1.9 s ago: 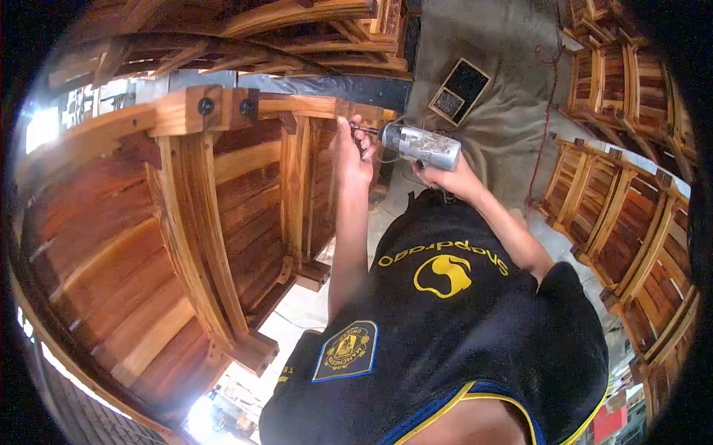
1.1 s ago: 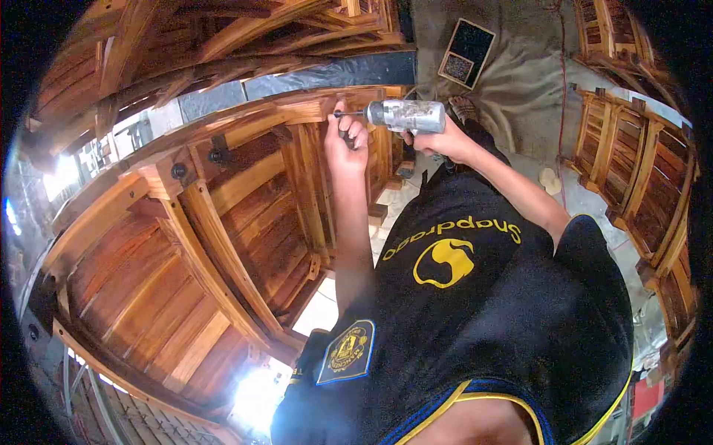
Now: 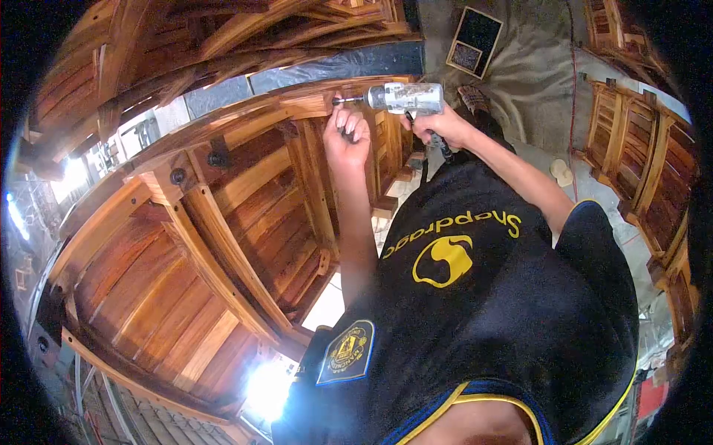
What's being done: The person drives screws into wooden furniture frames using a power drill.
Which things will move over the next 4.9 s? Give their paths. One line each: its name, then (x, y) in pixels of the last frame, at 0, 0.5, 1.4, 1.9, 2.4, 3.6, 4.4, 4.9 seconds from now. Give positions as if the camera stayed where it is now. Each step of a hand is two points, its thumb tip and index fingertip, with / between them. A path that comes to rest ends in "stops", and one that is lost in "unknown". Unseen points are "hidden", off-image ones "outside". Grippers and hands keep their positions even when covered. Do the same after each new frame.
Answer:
left hand: (335, 107)/(337, 97) (334, 106)/(337, 96) (285, 130)/(278, 126) (287, 133)/(275, 130) (292, 133)/(279, 129) stops

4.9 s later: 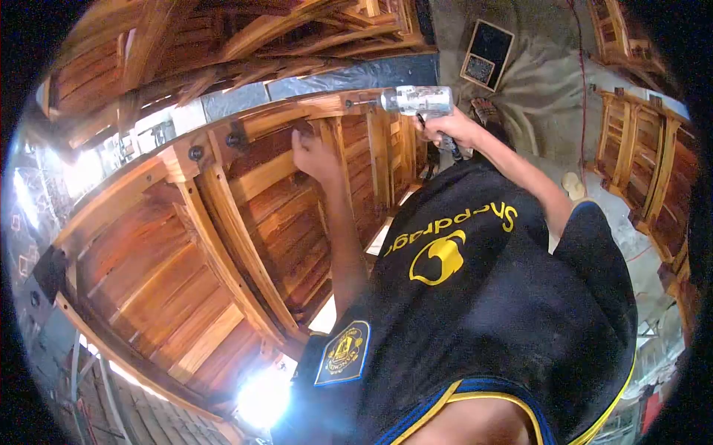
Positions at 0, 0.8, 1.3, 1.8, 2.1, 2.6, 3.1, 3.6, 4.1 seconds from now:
silver power drill: (420, 101) (409, 105) (416, 106) (413, 116) (415, 122) (412, 106) (405, 103) (413, 95) (421, 87)
handful of black plastic foot pads: hidden (353, 180) (350, 185) (357, 158) (348, 151) (340, 134) (340, 134) (321, 154) (344, 139)
left hand: (306, 137)/(299, 129) (337, 166)/(346, 161) (336, 171)/(345, 162) (331, 139)/(349, 138) (322, 124)/(343, 127) (319, 102)/(338, 107) (313, 106)/(336, 100) (296, 115)/(317, 92) (333, 115)/(348, 110)
right hand: (428, 131)/(419, 124) (416, 141)/(409, 127) (420, 144)/(414, 126) (420, 155)/(407, 139) (425, 158)/(404, 137) (421, 143)/(403, 127) (416, 143)/(400, 128) (416, 138)/(400, 123) (428, 133)/(407, 112)

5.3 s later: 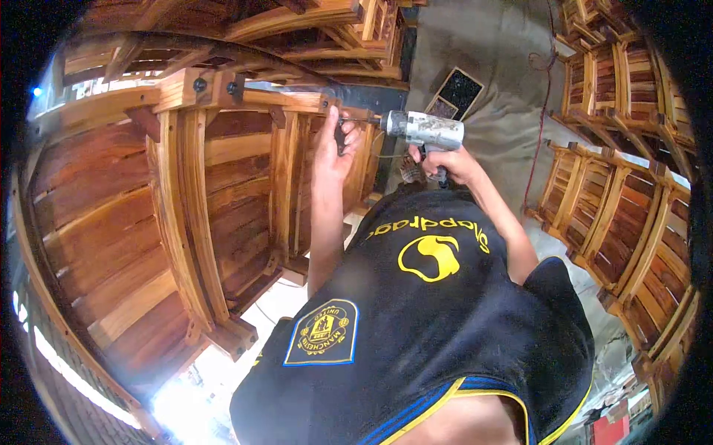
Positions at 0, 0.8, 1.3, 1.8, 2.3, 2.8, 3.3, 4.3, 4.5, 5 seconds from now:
handful of black plastic foot pads: (341, 136) (361, 137) (357, 136) (360, 135) (359, 136) hidden hidden hidden hidden hidden
black plastic foot pad with screw: (341, 118) (357, 123) (351, 113) stops
left hand: (330, 110)/(344, 116) (357, 109)/(366, 116) (355, 110)/(366, 103) (358, 111)/(365, 102) (360, 111)/(367, 104) (330, 116)/(326, 93) stops
right hand: (429, 164)/(413, 144) (425, 160)/(416, 147) (414, 153)/(405, 139) stops

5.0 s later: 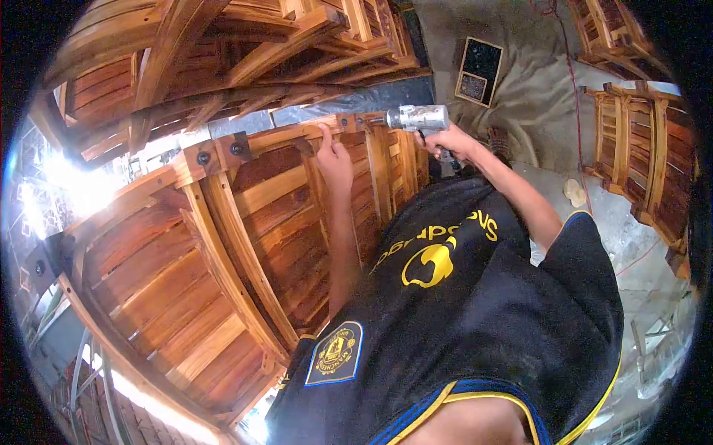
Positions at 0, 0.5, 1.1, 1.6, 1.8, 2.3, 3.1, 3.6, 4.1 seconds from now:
left hand: (335, 141)/(323, 123) (341, 162)/(346, 152) (329, 155)/(332, 144) (324, 142)/(308, 125) (330, 145)/(314, 127) stops
right hand: (428, 146)/(419, 137) (433, 141)/(422, 131) (420, 135)/(411, 131) stops

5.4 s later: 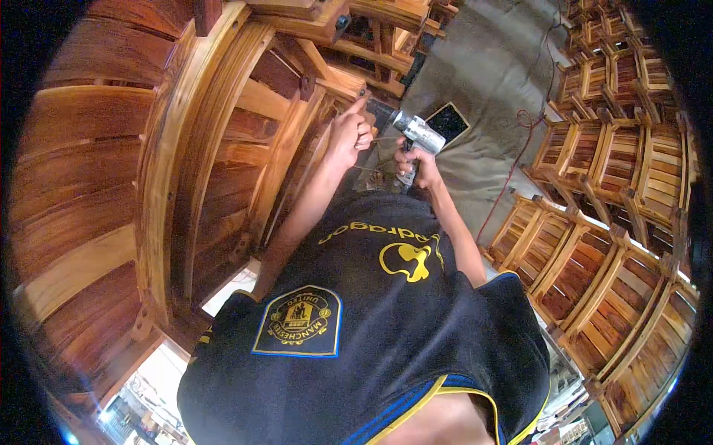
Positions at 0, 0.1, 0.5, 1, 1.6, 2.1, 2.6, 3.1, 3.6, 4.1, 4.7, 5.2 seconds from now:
silver power drill: (421, 133) (421, 134) (421, 134) (421, 134) (422, 133) (424, 133) (430, 133) (455, 146) (455, 133) (458, 106) (456, 65) (444, 45)
left hand: (362, 119)/(364, 100) (364, 118)/(365, 97) (366, 112)/(367, 91) (367, 110)/(368, 90) (356, 104)/(366, 96) (367, 143)/(384, 143) (382, 155)/(397, 162) (417, 151)/(427, 158) (428, 148)/(440, 159) (431, 120)/(453, 128) (430, 72)/(457, 78) (423, 63)/(451, 64)
right hand: (409, 155)/(400, 143) (409, 155)/(400, 143) (408, 159)/(405, 144) (409, 161)/(406, 145) (409, 162)/(407, 145) (412, 161)/(410, 147) (409, 153)/(410, 142) (433, 157)/(437, 148) (440, 154)/(440, 139) (439, 126)/(443, 112) (438, 86)/(442, 73) (430, 69)/(431, 58)

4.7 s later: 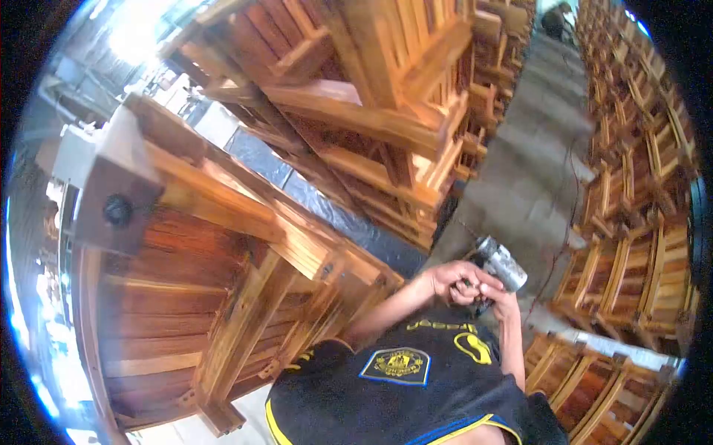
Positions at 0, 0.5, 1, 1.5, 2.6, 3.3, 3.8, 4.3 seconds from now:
silver power drill: (500, 265) (495, 250) (504, 249) (514, 256) (548, 184) (564, 160) stops
handful of black plastic foot pads: hidden hidden (456, 281) (448, 279) (511, 205) (527, 183) (511, 154) (513, 150)
left hand: (478, 284)/(500, 287) (474, 280)/(498, 275) (468, 270)/(488, 260) (459, 264)/(468, 267) (510, 188)/(516, 192) (521, 166)/(526, 168) (507, 134)/(510, 133) (506, 124)/(512, 129)
right hand: (481, 289)/(486, 270) (478, 279)/(480, 262) (484, 266)/(489, 260) (492, 269)/(500, 257) (541, 199)/(539, 184) (557, 174)/(553, 165) (560, 184)/(558, 175) (561, 181)/(558, 170)

